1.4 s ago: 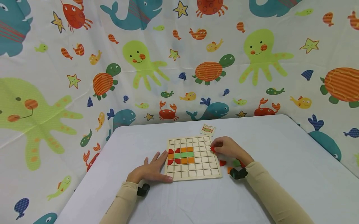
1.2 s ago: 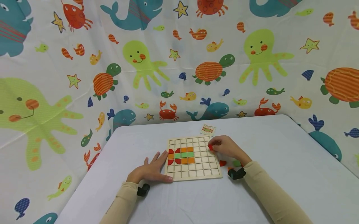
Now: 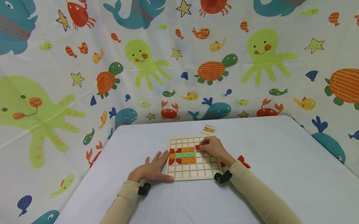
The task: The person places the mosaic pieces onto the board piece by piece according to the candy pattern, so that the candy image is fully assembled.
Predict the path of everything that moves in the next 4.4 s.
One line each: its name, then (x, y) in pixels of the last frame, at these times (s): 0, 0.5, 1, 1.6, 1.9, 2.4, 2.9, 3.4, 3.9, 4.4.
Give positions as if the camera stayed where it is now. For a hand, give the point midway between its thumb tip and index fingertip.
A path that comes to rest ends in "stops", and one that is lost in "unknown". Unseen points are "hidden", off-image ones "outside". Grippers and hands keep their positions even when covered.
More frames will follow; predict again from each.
right hand: (197, 148) (196, 148) (195, 148) (195, 149) (196, 150) (196, 150) (196, 149) (199, 146) (207, 142) (212, 145)

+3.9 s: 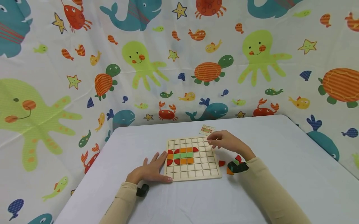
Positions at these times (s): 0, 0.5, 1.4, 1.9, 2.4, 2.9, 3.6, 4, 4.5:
green square mosaic tile: (236, 162) (236, 162) (236, 162) (236, 161) (235, 160) (234, 158) (231, 149) (230, 144) (228, 142)
right hand: (205, 142) (210, 145) (231, 161) (234, 163) (233, 163) (232, 160) (228, 150) (226, 144) (224, 140)

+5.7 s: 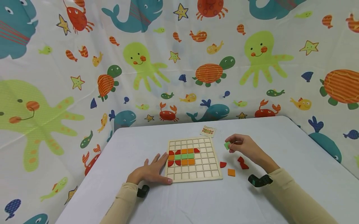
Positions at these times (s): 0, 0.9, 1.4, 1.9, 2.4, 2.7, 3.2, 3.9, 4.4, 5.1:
green square mosaic tile: (227, 146) (227, 146) (227, 147) (222, 150) (215, 150) (210, 145) (201, 138) (198, 149) (198, 153) (197, 156)
right hand: (224, 143) (224, 145) (223, 146) (219, 149) (211, 150) (207, 144) (200, 136) (196, 148) (196, 152) (195, 155)

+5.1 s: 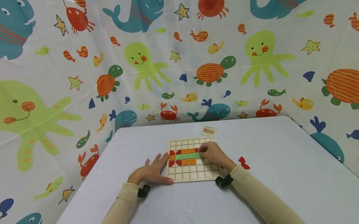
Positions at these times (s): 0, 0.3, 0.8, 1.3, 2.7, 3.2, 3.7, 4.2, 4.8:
red quarter-circle mosaic tile: (242, 160) (242, 160) (242, 160) (242, 160) (242, 160) (243, 157) (242, 150) (240, 149) (231, 145)
right hand: (195, 155) (196, 155) (196, 155) (201, 146) (238, 157) (239, 160) (237, 156) (235, 154) (227, 145)

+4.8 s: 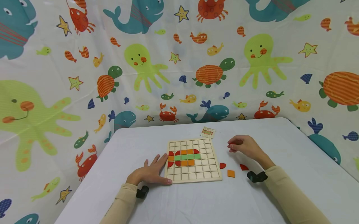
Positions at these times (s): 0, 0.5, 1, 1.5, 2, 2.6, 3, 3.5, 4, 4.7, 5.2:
red quarter-circle mosaic tile: (230, 146) (221, 146) (213, 147) (205, 141) (199, 147) (199, 158) (198, 161) stops
right hand: (226, 146) (217, 144) (209, 145) (203, 140) (197, 146) (197, 157) (197, 159) (196, 162) (195, 163) (195, 161) (199, 155)

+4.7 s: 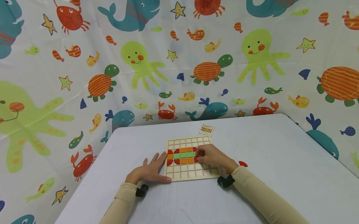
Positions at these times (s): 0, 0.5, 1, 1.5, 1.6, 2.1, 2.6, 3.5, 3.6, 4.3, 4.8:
red quarter-circle mosaic tile: (221, 163) (221, 163) (221, 163) (221, 163) (221, 163) (221, 162) (221, 156) (218, 149) (218, 148) (208, 137) (203, 140)
right hand: (194, 159) (198, 153) (206, 151) (216, 160) (217, 162) (219, 164) (218, 160) (214, 150) (213, 148) (206, 136) (201, 138)

